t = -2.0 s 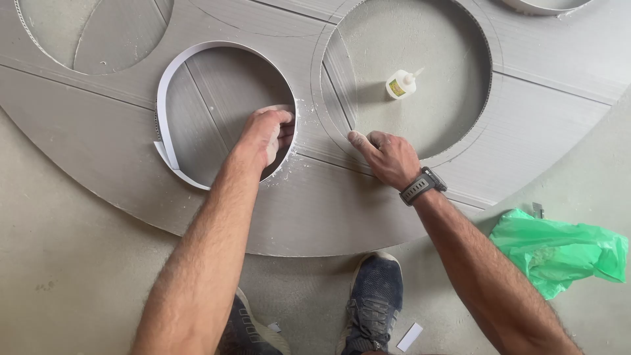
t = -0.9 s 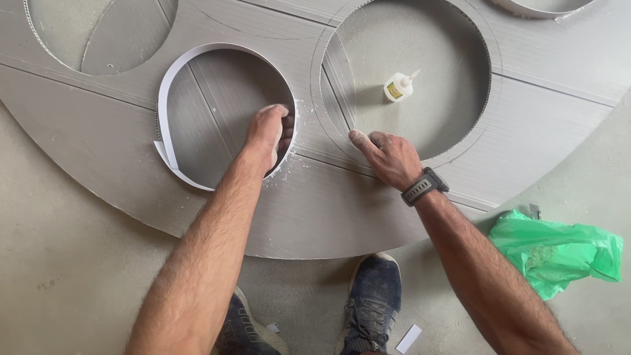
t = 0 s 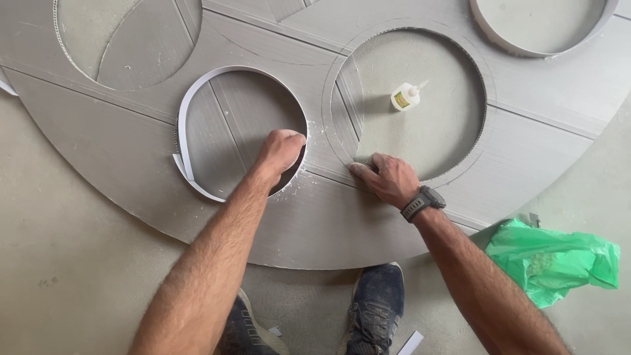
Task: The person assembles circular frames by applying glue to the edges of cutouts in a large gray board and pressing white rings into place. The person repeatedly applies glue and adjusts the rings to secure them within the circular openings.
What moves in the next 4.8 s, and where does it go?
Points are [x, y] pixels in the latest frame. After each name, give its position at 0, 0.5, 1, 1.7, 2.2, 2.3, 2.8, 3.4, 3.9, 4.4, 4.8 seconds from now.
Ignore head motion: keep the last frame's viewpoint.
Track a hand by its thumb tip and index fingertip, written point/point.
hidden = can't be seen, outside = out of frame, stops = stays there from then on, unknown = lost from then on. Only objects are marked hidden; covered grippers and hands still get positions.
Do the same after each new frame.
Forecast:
white plastic strip ring: [242, 134] [244, 133] [241, 126] [243, 119] [244, 118] [245, 118] [244, 124] [242, 118] [243, 121] [248, 123] [248, 127]
large gray board with circular cutouts: [317, 123] [319, 123] [315, 117] [318, 110] [317, 108] [313, 94] stops
left hand: [303, 142]/[304, 143] [281, 75]/[280, 86] [284, 101]/[282, 92] [295, 73]/[291, 94] [295, 77]/[294, 95] [294, 74]/[294, 95] [274, 86]/[274, 71] [299, 90]/[292, 86] [296, 89]/[293, 89] [293, 86]/[292, 98] [297, 84]/[290, 101]
right hand: [353, 164]/[370, 177] [354, 160]/[371, 173] [354, 153]/[370, 168] [355, 151]/[377, 162] [360, 153]/[378, 166] [357, 145]/[370, 151] [331, 112]/[314, 108] [331, 117]/[313, 103] stops

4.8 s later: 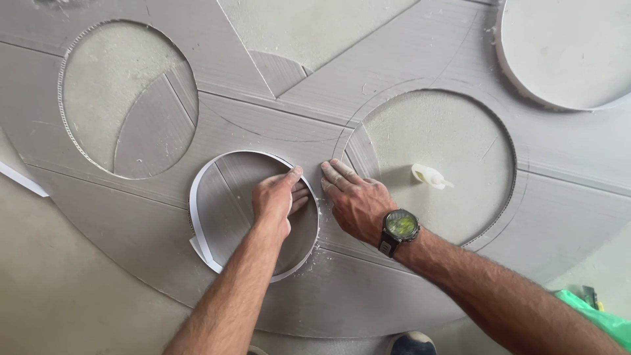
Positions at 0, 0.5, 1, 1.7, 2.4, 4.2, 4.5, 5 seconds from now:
green plastic bag: [601, 319] [601, 319] [601, 319] [601, 319] [582, 342] hidden [395, 39] [385, 49]
right hand: [339, 200]/[322, 182] [337, 203]/[320, 181] [340, 214]/[320, 190] outside outside/[628, 319] unknown

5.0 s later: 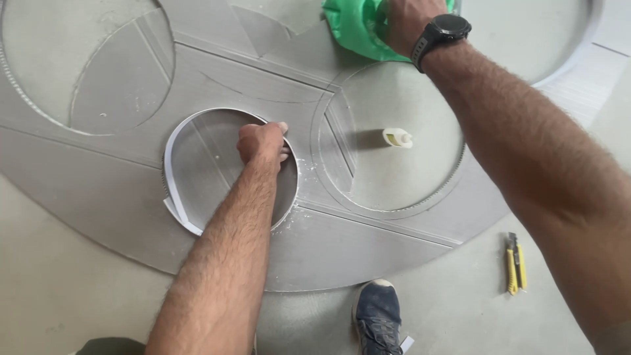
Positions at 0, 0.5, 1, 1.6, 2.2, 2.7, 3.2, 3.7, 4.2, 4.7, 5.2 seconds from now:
green plastic bag: [367, 26] [371, 26] [411, 36] stops
small white glue bottle: [397, 138] [397, 138] [397, 138] [397, 138] [397, 138] [397, 138] [397, 138] [397, 138] [397, 138] [366, 139] [343, 150]
right hand: [386, 22]/[396, 26] [395, 22]/[397, 28] [330, 104]/[332, 99] [298, 146]/[297, 144] [311, 169]/[299, 145] [307, 165]/[296, 144] [306, 155]/[292, 136] [308, 133]/[309, 132] [380, 159]/[401, 158] [359, 150]/[366, 141] [344, 157]/[345, 148]

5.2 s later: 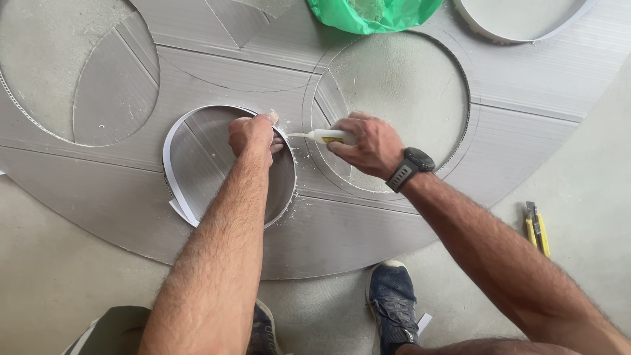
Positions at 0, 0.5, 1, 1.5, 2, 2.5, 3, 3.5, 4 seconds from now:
small white glue bottle: [331, 137] [328, 139] [326, 139] [326, 135] [323, 136] [320, 133] [320, 132] [320, 130] [356, 126]
right hand: [331, 145]/[333, 135] [327, 145]/[328, 137] [326, 146]/[326, 137] [327, 141]/[327, 133] [325, 142]/[325, 133] [321, 141]/[322, 132] [322, 137]/[323, 131] [321, 136]/[323, 130] [357, 137]/[356, 123]

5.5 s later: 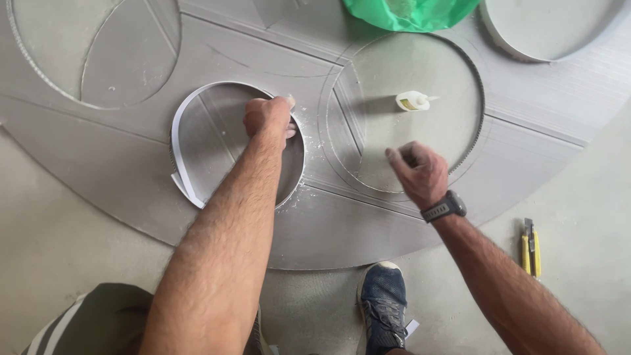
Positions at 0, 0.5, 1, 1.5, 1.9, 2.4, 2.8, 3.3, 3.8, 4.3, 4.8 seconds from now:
white plastic strip ring: [238, 148] [239, 144] [240, 145] [229, 172] [229, 172] [229, 172] [229, 172] [229, 172] [221, 173] [226, 166] [218, 171]
left hand: [287, 101]/[282, 111] [290, 98]/[287, 108] [283, 102]/[286, 110] [156, 111]/[137, 98] [169, 276]/[161, 273] outside [179, 354]/[175, 346] [111, 260]/[105, 245] [165, 184]/[152, 183] [167, 179]/[162, 177] [153, 180]/[153, 177]
right hand: [389, 151]/[395, 159] [337, 158]/[348, 159] [364, 178]/[355, 158] [376, 213]/[369, 199] [324, 146]/[316, 121] [287, 157]/[281, 135] [304, 163]/[300, 150] [359, 180]/[364, 171] [302, 184]/[323, 180] [281, 170]/[314, 173] [283, 183]/[313, 182]

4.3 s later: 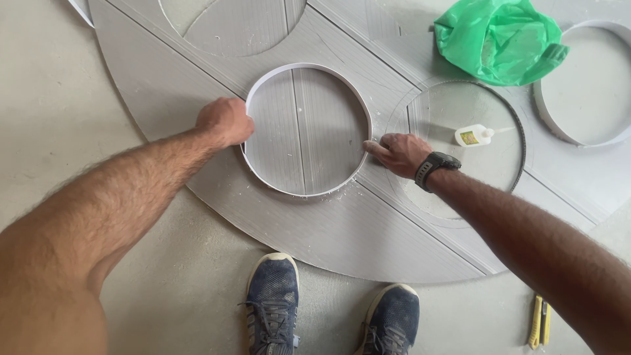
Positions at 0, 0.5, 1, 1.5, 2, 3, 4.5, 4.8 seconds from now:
white plastic strip ring: [308, 129] [305, 128] [306, 128] [306, 128] [310, 129] [310, 129] [318, 113] [314, 118]
large gray board with circular cutouts: [384, 114] [384, 114] [384, 114] [384, 114] [382, 110] [390, 111] [361, 78] [361, 78]
left hand: [249, 123]/[239, 123] [241, 117]/[235, 119] [242, 117]/[234, 118] [248, 121]/[233, 119] [160, 124]/[136, 123] [169, 128]/[154, 130] [351, 78]/[346, 91] [346, 84]/[341, 94]
right hand: [365, 142]/[385, 159] [363, 155]/[383, 166] [368, 162]/[384, 170] [384, 171]/[394, 173] [392, 186]/[401, 184] [388, 181]/[407, 178] [384, 113]/[381, 70] [382, 113]/[379, 71]

